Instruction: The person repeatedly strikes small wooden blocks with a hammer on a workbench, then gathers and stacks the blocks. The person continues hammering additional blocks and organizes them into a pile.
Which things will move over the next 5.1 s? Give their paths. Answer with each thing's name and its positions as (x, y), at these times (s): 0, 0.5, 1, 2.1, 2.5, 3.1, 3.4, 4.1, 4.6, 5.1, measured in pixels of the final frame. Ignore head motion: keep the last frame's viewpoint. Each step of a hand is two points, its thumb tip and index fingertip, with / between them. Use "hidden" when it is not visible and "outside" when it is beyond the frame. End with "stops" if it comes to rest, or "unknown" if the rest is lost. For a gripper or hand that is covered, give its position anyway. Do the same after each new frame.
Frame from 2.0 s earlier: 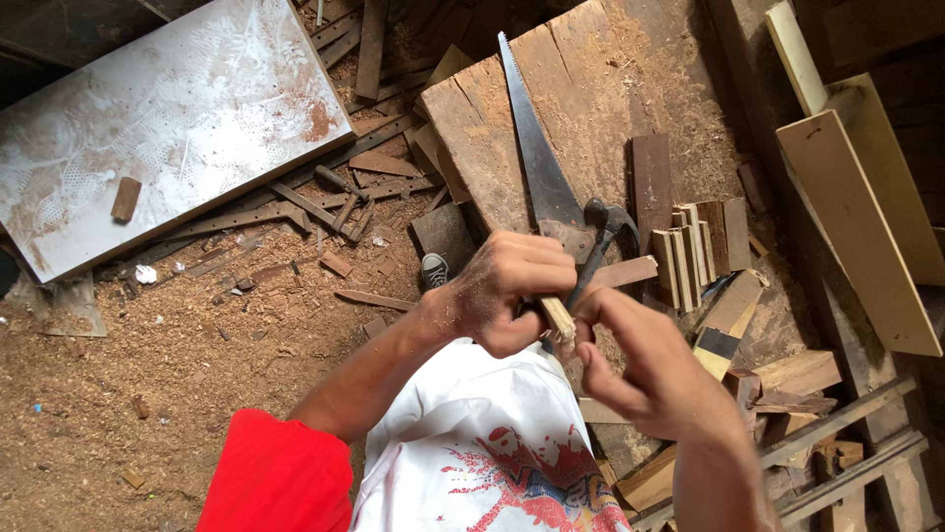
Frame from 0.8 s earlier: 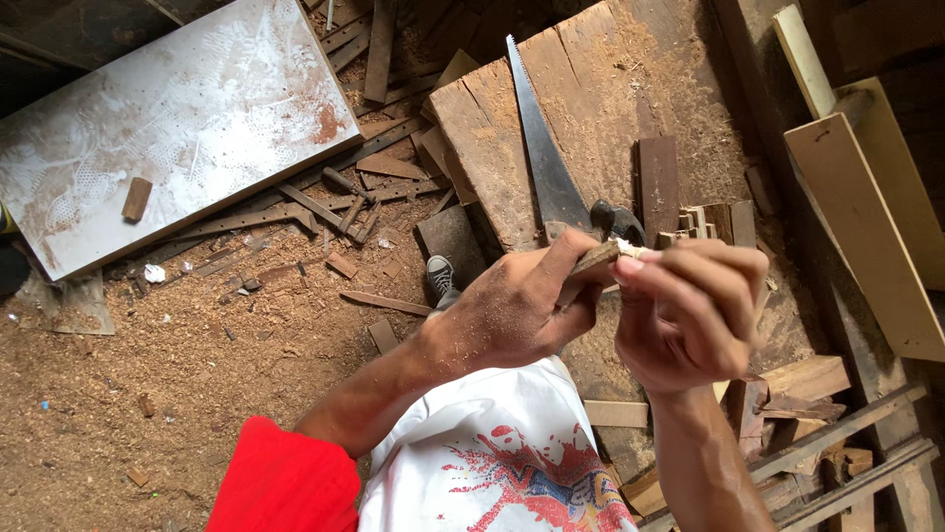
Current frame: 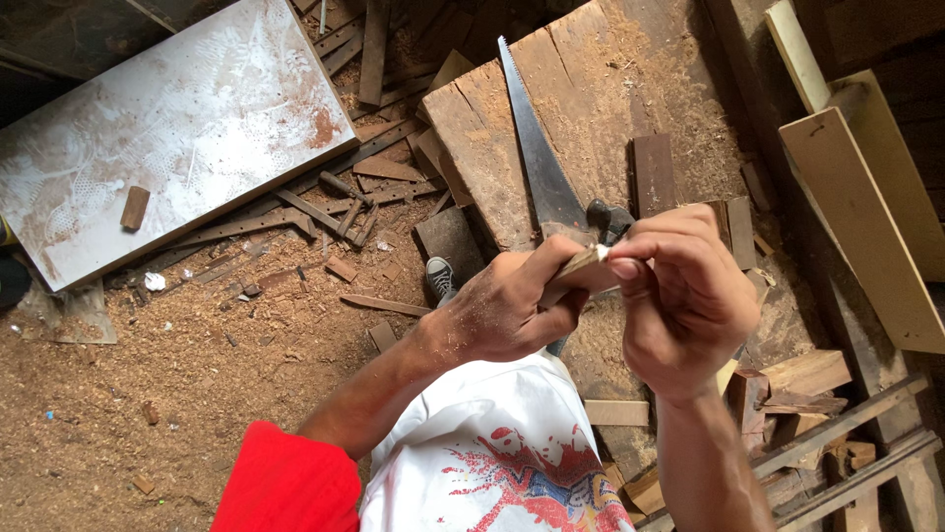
small light brown wooden block: (586, 272) (579, 284) (569, 284) (593, 268) (580, 287) (583, 322) (587, 338) (579, 313) (575, 331) (576, 334)
left hand: (576, 302)/(583, 263) (568, 310)/(578, 273) (561, 314)/(575, 283) (572, 299)/(579, 263) (587, 311)/(586, 284) (558, 343)/(582, 314) (560, 356)/(585, 332) (556, 335)/(572, 306) (550, 350)/(577, 320) (556, 352)/(578, 324)
right hand: (620, 255)/(629, 247) (586, 301)/(595, 271) (597, 278)/(608, 278) (617, 278)/(646, 263) (605, 272)/(609, 273) (610, 301)/(605, 292) (617, 300)/(611, 304) (610, 306)/(614, 275) (618, 318)/(609, 292) (610, 349)/(612, 303)

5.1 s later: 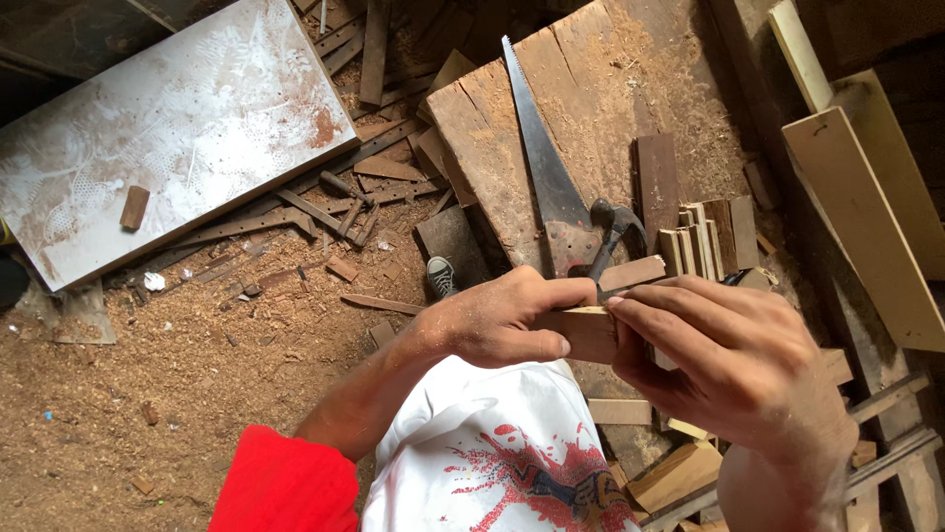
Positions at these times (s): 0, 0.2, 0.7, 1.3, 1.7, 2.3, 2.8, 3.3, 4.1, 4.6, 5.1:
small light brown wooden block: (582, 331) (579, 331) (580, 335) (592, 341) (569, 369) (546, 271) (496, 232) (490, 241) (500, 237) (509, 237) (538, 263)
claw hammer with black handle: (604, 256) (604, 256) (604, 256) (604, 256) (604, 256) (582, 274) (598, 260) (534, 258) (533, 250) (576, 247) (577, 254)
left hand: (561, 349)/(583, 321) (557, 350)/(583, 319) (543, 350)/(600, 308) (558, 350)/(582, 333) (539, 377)/(585, 370) (524, 276)/(539, 267) (495, 237)/(500, 220) (504, 235)/(504, 226) (501, 241)/(499, 230) (504, 239)/(508, 231) (528, 264)/(529, 264)
right hand: (617, 347)/(620, 301) (611, 343)/(619, 303) (610, 312)/(614, 300) (621, 301)/(618, 312) (603, 340)/(612, 334) (561, 300)/(586, 300) (570, 291)/(575, 286) (535, 287)/(550, 287) (537, 285)/(550, 276) (567, 270)/(566, 281) (582, 267)/(584, 276)

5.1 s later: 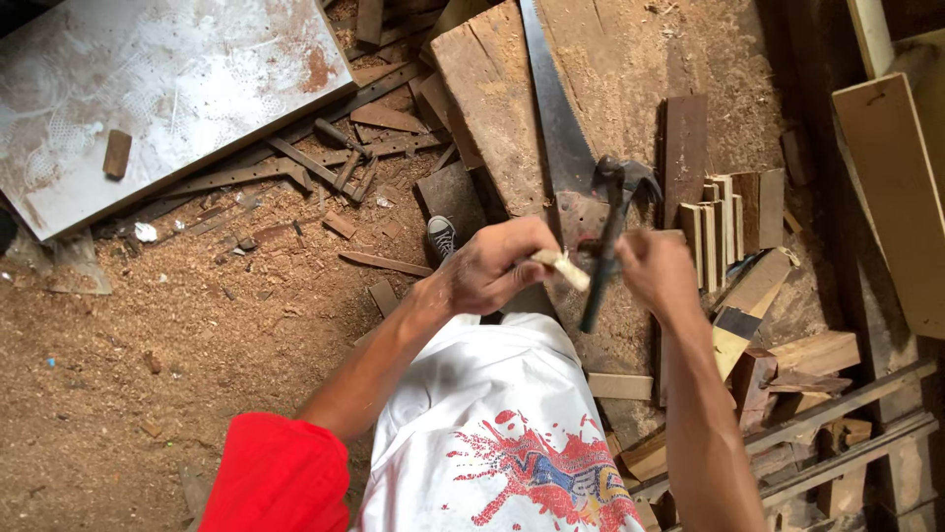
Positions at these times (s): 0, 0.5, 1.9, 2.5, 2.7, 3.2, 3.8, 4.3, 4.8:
small light brown wooden block: (560, 267) (567, 359) (576, 343) (567, 395) (572, 437) (495, 303) (545, 341) (577, 351) (534, 321)
claw hammer with black handle: (610, 232) (629, 234) stops
left hand: (547, 273)/(550, 264) (563, 350)/(561, 330) (583, 347)/(550, 334) (564, 377)/(545, 385) (572, 399)/(564, 436) (474, 278)/(494, 314) (529, 324)/(535, 325) (571, 352)/(546, 334) (518, 316)/(526, 306)
right hand: (614, 243)/(617, 251) (604, 360)/(593, 326) (603, 349)/(608, 333) (593, 392)/(603, 381) (605, 443)/(624, 427) (648, 417)/(669, 415) (570, 334)/(571, 310) (599, 353)/(619, 337) (671, 229)/(670, 216)

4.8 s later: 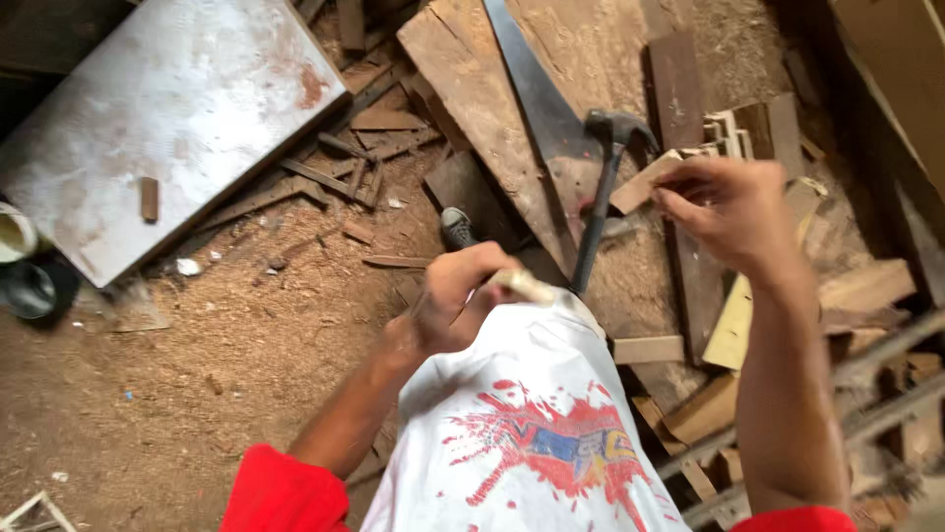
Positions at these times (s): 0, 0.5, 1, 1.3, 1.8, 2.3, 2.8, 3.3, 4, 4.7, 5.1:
small light brown wooden block: (518, 287) (524, 192) (542, 155) (432, 73) stops
small wooden block with splintered end: (642, 183) (642, 183) (679, 150) (576, 169) (524, 201) (513, 186) (503, 186) (503, 178) (516, 194) stops
claw hammer with black handle: (604, 192) (604, 192) (604, 192) (604, 192) (599, 182) (602, 207) (567, 197) (554, 215) (562, 230) (570, 226) (553, 234)
left hand: (506, 287)/(515, 278) (510, 197)/(507, 178) (528, 144)/(529, 131) (587, 206)/(573, 152) (531, 225)/(522, 202) (540, 208)/(533, 180) (543, 204)/(535, 170) (544, 193)/(530, 167) (541, 208)/(527, 184) (537, 209)/(521, 188) (540, 218)/(525, 195)
right hand: (663, 196)/(661, 184) (623, 212)/(627, 222) (639, 168)/(664, 164) (570, 202)/(575, 184) (574, 247)/(593, 239) (580, 277)/(601, 272) (581, 267)/(588, 283) (582, 274)/(587, 292) (583, 283)/(592, 298) (592, 281)/(596, 299) (586, 294)/(594, 307)

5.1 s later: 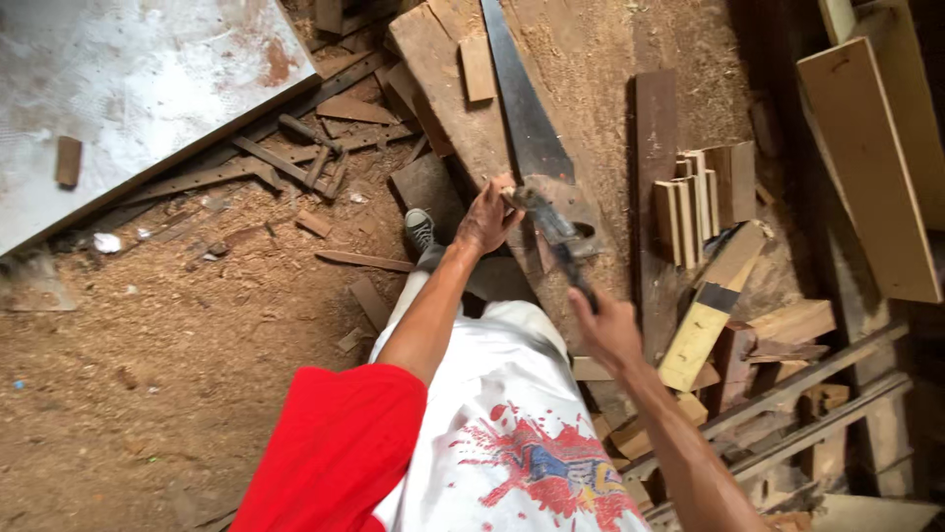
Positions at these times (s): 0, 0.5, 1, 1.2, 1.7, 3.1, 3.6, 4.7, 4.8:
small wooden block with splintered end: (511, 198) (511, 197) (506, 203) (503, 201) (503, 204) (500, 202) (506, 195) (513, 185) (502, 165)
claw hammer with black handle: (558, 244) (597, 229) (553, 246) (604, 244) (564, 250) (548, 247) (603, 256) (588, 210) (587, 212)
left hand: (519, 211)/(505, 187) (515, 208)/(507, 188) (518, 217)/(507, 190) (511, 217)/(492, 189) (509, 217)/(498, 186) (510, 199)/(502, 200) (512, 206)/(499, 175) (494, 196)/(520, 167) (508, 194)/(507, 171)
right hand: (572, 297)/(576, 308) (589, 283)/(592, 293) (567, 296)/(583, 310) (587, 297)/(587, 308) (574, 305)/(582, 291) (563, 296)/(569, 308) (588, 301)/(587, 302) (589, 268)/(590, 300) (587, 270)/(588, 302)

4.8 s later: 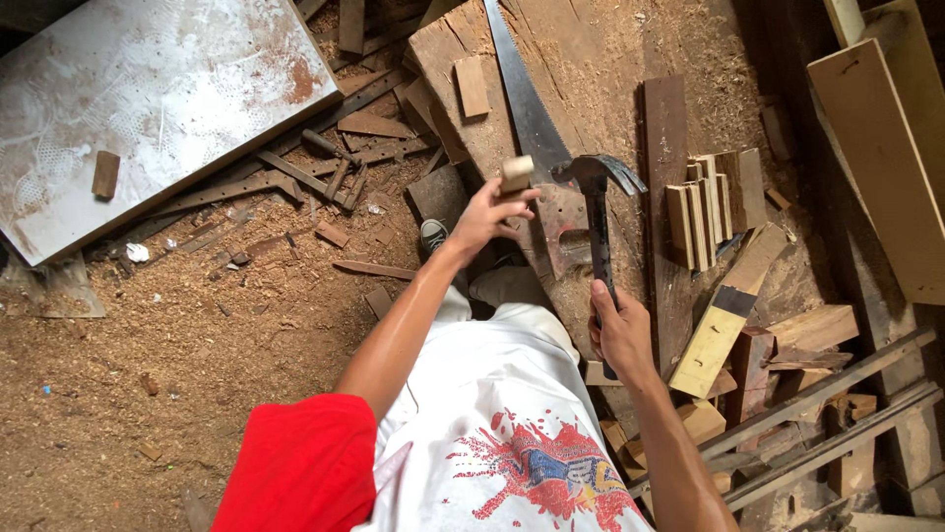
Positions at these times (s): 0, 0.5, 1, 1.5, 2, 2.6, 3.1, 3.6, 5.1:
small wooden block with splintered end: (515, 174) (519, 186) (523, 187) (525, 194) (519, 191) (520, 188) (516, 188) (514, 182) (547, 185)
claw hammer with black handle: (598, 226) (626, 198) (587, 211) (608, 232) (562, 243) (576, 217) (616, 218) (579, 220) (655, 223)
left hand: (520, 205)/(520, 180) (514, 190)/(517, 181) (518, 192)/(522, 187) (518, 197)/(520, 190) (516, 199)/(519, 188) (516, 192)/(515, 185) (515, 193)/(513, 185) (513, 187)/(511, 180) (538, 196)/(534, 183)
right hand: (597, 285)/(597, 318) (625, 276)/(617, 298) (586, 286)/(584, 294) (585, 293)/(584, 304) (567, 285)/(574, 295) (585, 280)/(595, 294) (604, 301)/(606, 309) (583, 292)/(589, 287) (629, 316)/(620, 334)

